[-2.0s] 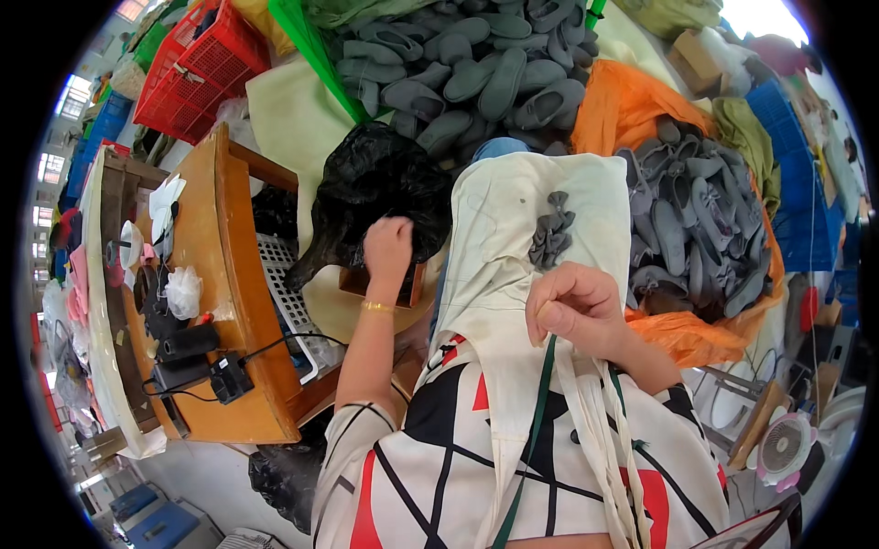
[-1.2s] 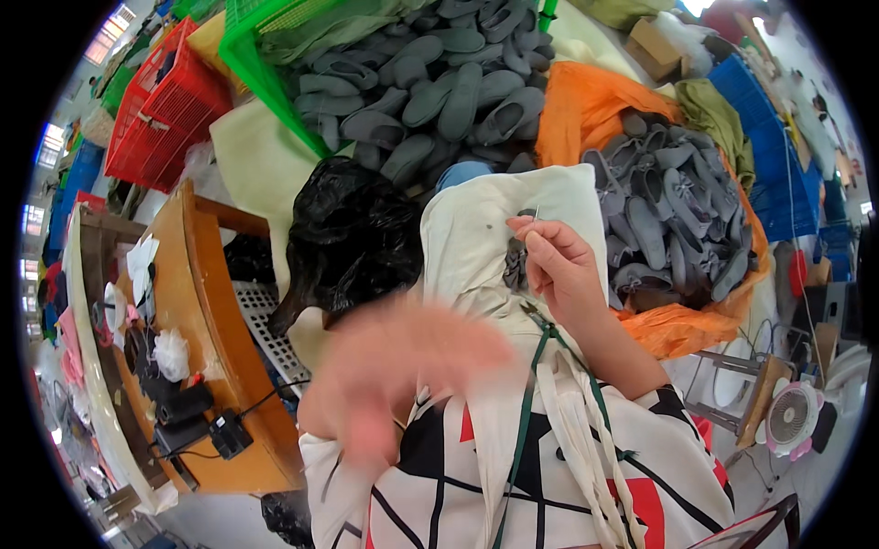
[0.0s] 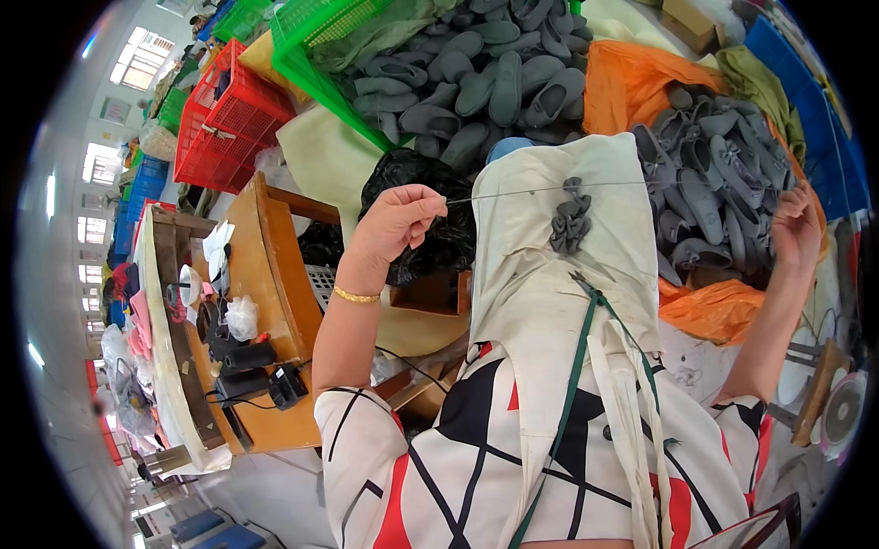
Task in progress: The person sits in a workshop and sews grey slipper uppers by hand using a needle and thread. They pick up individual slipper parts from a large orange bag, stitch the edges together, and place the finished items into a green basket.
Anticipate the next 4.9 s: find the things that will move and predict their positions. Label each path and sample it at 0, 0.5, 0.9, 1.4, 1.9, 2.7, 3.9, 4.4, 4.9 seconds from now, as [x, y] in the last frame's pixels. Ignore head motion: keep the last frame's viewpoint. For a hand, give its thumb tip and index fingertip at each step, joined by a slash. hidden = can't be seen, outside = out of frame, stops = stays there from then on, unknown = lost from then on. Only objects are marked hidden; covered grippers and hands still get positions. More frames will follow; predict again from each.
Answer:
needle with grey thread: [618, 184] [633, 200] [624, 242] [645, 254] [615, 234] [605, 226] [622, 228] stops
small thread snips: [582, 283] [582, 283] [582, 283] [582, 283] [582, 283] [582, 283] [585, 280] [584, 246] [559, 224]
left hand: [439, 198]/[439, 206] [432, 184]/[431, 193] [498, 207]/[496, 215] [558, 235]/[553, 245] [505, 231]/[501, 224] [547, 233]/[547, 235] [554, 198]/[557, 202] [552, 196]/[553, 195] [559, 202]/[560, 201]
right hand: [806, 193]/[801, 180] [826, 251]/[825, 255] [779, 245]/[779, 250] [567, 247]/[567, 243] [592, 213]/[595, 214] [617, 208]/[618, 209] [578, 294]/[592, 280] [577, 243]/[574, 249] [560, 230]/[560, 243]

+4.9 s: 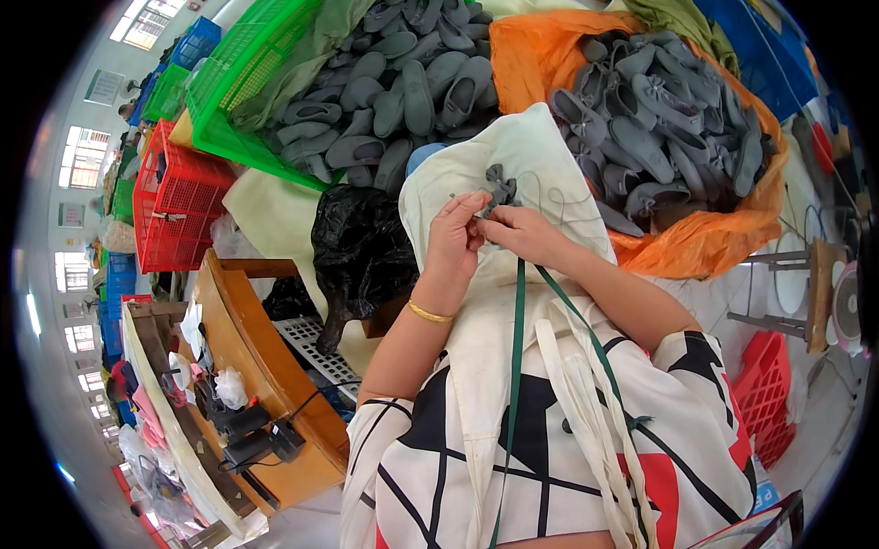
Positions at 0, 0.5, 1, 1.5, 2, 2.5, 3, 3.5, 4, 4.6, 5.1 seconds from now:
needle with grey thread: [552, 200] [547, 200] [561, 198] [507, 217] [545, 213] [580, 210] [578, 213] [578, 210] [485, 240] [462, 211] [493, 196]
small thread snips: [483, 218] [497, 241] [531, 263] stops
left hand: [475, 197]/[477, 196] [470, 199]/[473, 197] [483, 230]/[487, 231] [484, 227]/[484, 216] [472, 220]/[481, 226] [488, 259]/[488, 267] [480, 253]/[467, 260] [477, 253]/[457, 250] [457, 248]/[442, 245] [280, 245]/[273, 243] [292, 233]/[287, 230]
right hand: [484, 224]/[491, 236] [494, 246]/[502, 244] [504, 230]/[506, 225] [512, 218]/[515, 222] [483, 262]/[491, 256] [495, 241]/[499, 240] [492, 243]/[497, 242] [497, 234]/[501, 236] [506, 228]/[512, 236] [667, 203]/[668, 203] [724, 189]/[725, 188]

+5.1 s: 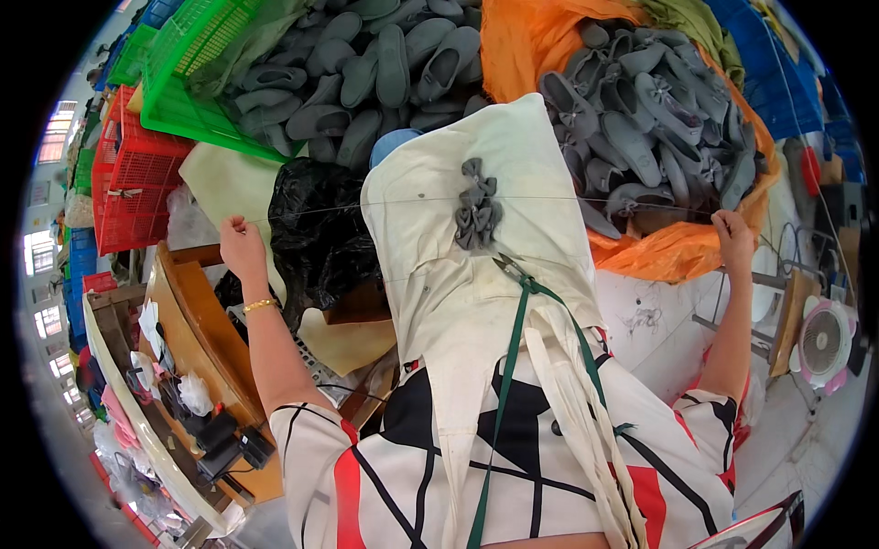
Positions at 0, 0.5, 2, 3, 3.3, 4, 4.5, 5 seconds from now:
needle with grey thread: [474, 200] [482, 159] [539, 177] [534, 180] [533, 181] [538, 192] [534, 197] [531, 197]
grey fabric bow: hidden [464, 241] [464, 254] [475, 265] [465, 274] [471, 292] [474, 299] [483, 292]
left hand: [246, 224]/[240, 220] [260, 188]/[255, 183] [450, 223]/[465, 229] [462, 255]/[469, 245] [453, 262]/[456, 242] [454, 274]/[458, 254] [458, 283]/[459, 261] [462, 277]/[463, 262]
right hand: [718, 217]/[719, 215] [742, 199]/[736, 196] [476, 233]/[480, 226] [481, 235]/[481, 235] [496, 229]/[489, 229] [492, 262]/[480, 260] [479, 270]/[475, 271] [479, 264]/[473, 255]

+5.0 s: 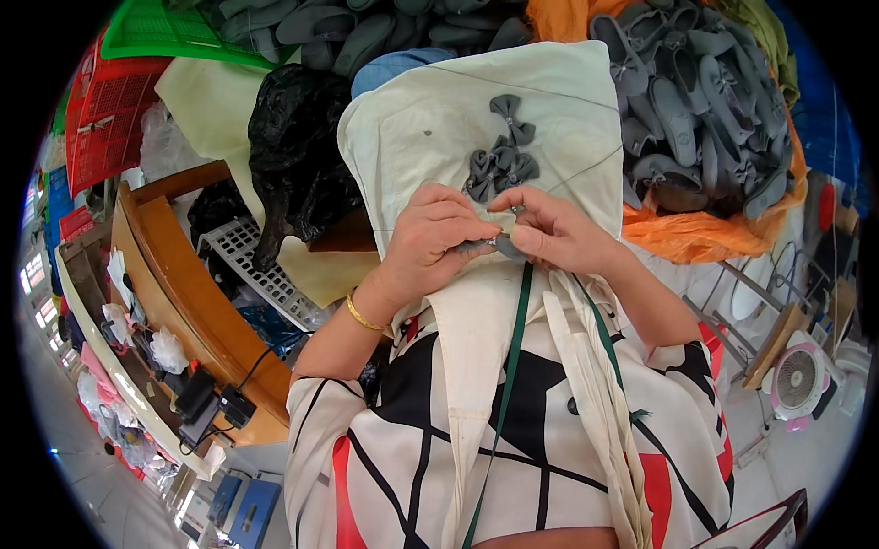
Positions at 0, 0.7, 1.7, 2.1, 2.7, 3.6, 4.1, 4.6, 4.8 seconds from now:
needle with grey thread: [588, 169] [602, 170] [593, 166] [593, 169] [592, 181] [587, 224] [583, 154] hidden hidden
grey fabric bow: [492, 244] [476, 235] [399, 180] [393, 163] [501, 226] [586, 174] [590, 102] [573, 100] [579, 99]
left hand: [485, 246]/[492, 232] [484, 236]/[494, 221] [389, 194]/[390, 184] [386, 180]/[384, 169] [509, 231]/[509, 222] [505, 147]/[500, 123] [464, 101]/[449, 89] [505, 61]/[506, 57] [483, 65]/[484, 63]
right hand: [510, 237]/[501, 219] [505, 246]/[500, 236] [832, 332]/[828, 318] [793, 341]/[792, 340] [592, 235]/[594, 214] [607, 181]/[602, 183] [609, 113]/[612, 115] [586, 112]/[595, 107] [591, 110]/[597, 107]

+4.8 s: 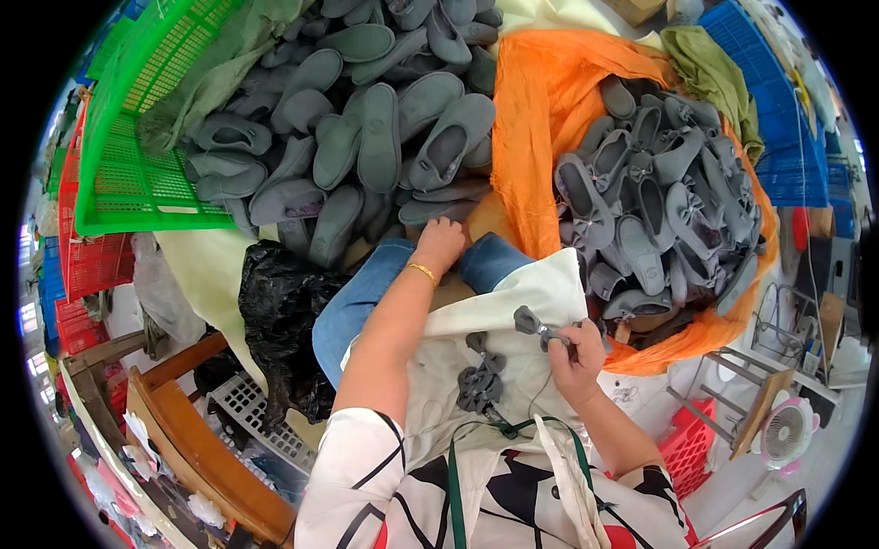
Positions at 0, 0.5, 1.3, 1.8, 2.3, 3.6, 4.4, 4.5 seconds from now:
needle with grey thread: hidden hidden hidden [538, 409] hidden [569, 399] [571, 408] [571, 409]
grey fabric bow: [541, 329] [526, 327] [526, 326] [532, 325] [514, 367] [502, 392] [495, 395] [495, 395]
grey slipper: [450, 254] [421, 283] [443, 271] [405, 242] [428, 431] [477, 509] stops
left hand: [451, 244]/[452, 239] [409, 243]/[404, 235] [433, 250]/[422, 244] [296, 263]/[310, 250] [319, 420]/[336, 399] [428, 318]/[405, 310] [262, 330]/[277, 322] [275, 328]/[274, 319]
right hand: [552, 341]/[558, 336] [535, 341]/[544, 337] [535, 339]/[545, 337] [536, 334]/[545, 331] [528, 368]/[521, 365] [516, 393]/[509, 393] [501, 402]/[496, 399] [497, 406]/[495, 405]

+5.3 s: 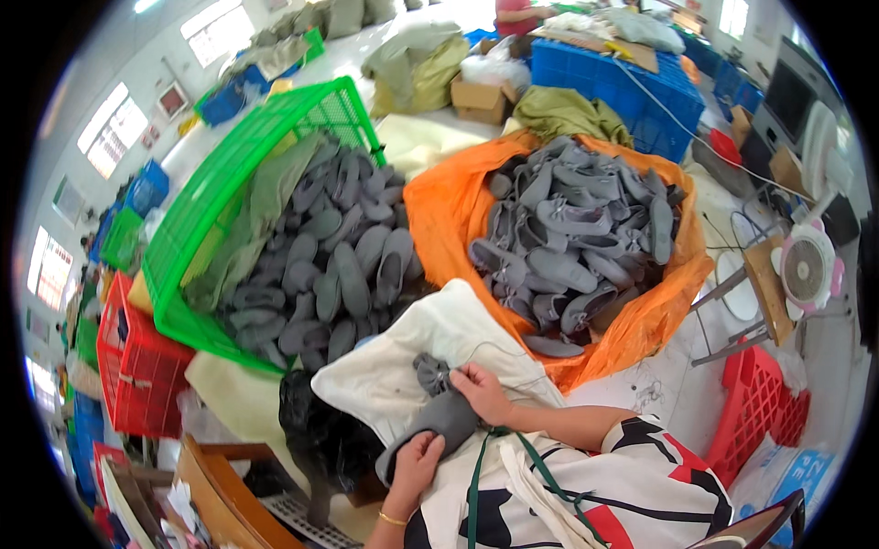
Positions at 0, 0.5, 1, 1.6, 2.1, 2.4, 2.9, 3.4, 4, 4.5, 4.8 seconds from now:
needle with grey thread: [511, 372] [507, 373] [515, 385] [526, 364] [530, 365] [544, 380] [489, 367] stops
grey fabric bow: [442, 375] [408, 375] [408, 421] [411, 424] [414, 419] stops
grey slipper: [429, 434] [428, 428] [417, 419] [416, 419] [406, 422] stops
left hand: [438, 439]/[439, 445] [416, 420]/[426, 423] [400, 410]/[414, 402] [395, 406]/[408, 400] [403, 402]/[410, 394] [407, 402]/[410, 395] [409, 405]/[411, 400] [408, 407]/[414, 404] [417, 411]/[418, 405] [410, 409]/[416, 405] [410, 408]/[413, 404]
right hand: [452, 376]/[451, 384] [423, 375]/[421, 376] [421, 418]/[422, 411] [459, 370]/[457, 373] [728, 281]/[726, 284] [704, 288]/[705, 282] [444, 395]/[440, 396] [433, 407]/[431, 408] [432, 407]/[434, 410] [433, 406]/[431, 406] [431, 406]/[428, 404]

